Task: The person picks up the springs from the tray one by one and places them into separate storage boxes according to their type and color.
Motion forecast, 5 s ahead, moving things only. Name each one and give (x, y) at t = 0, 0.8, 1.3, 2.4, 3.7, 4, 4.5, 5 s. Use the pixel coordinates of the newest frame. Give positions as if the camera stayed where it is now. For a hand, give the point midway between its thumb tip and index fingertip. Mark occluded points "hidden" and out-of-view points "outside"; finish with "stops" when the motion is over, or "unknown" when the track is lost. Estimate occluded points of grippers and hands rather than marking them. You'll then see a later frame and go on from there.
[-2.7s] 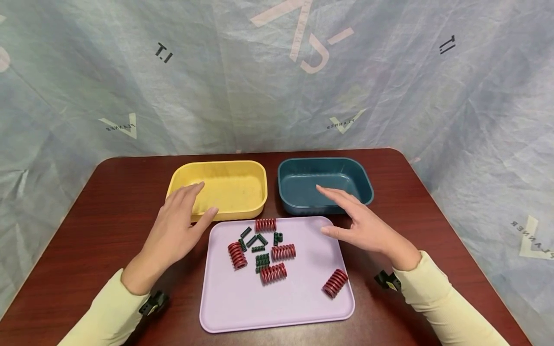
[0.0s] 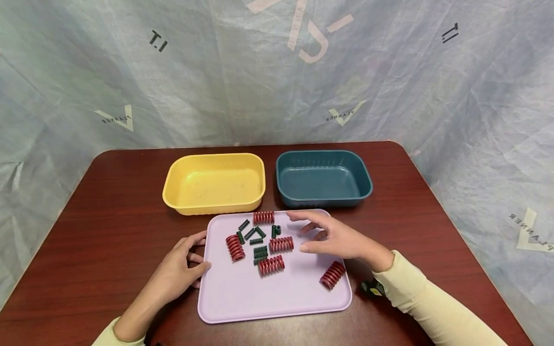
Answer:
red coil spring: (264, 218) (264, 218) (264, 218) (263, 220) (272, 225) (276, 219) (291, 197) (302, 170)
right hand: (295, 232) (283, 224) (275, 219) (265, 223) (277, 220) (282, 214) (297, 194) (309, 167)

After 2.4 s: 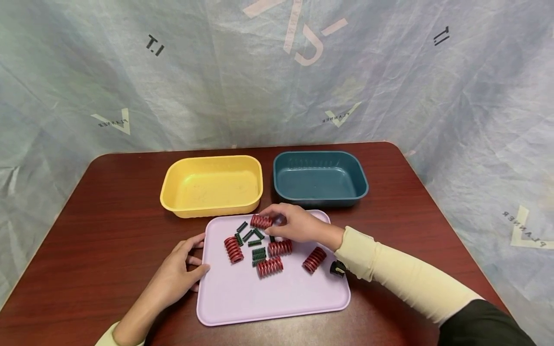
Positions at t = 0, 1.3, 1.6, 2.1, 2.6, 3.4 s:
red coil spring: (261, 221) (270, 226) (274, 220) (288, 198) (299, 171) hidden
right hand: (263, 224) (275, 221) (280, 215) (295, 195) (306, 169) unknown

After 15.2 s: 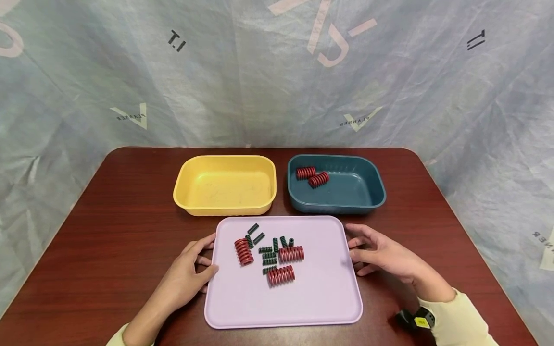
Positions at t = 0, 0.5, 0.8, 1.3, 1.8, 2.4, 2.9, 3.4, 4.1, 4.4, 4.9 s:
left hand: (218, 252) (218, 252) (217, 253) (218, 254) (217, 249) (232, 227) (249, 225) (259, 227) (259, 231) (255, 227) (250, 217)

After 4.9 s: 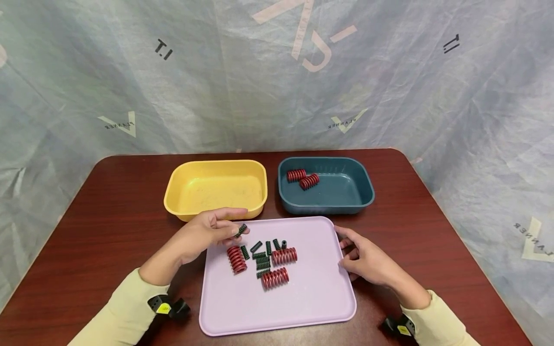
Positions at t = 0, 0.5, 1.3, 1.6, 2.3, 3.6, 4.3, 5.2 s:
small dark green spring: (241, 231) (232, 213) (224, 179) (227, 175) (233, 174) (260, 197) stops
left hand: (242, 221) (235, 207) (224, 176) (226, 171) (234, 171) (235, 178) (260, 188) (288, 231)

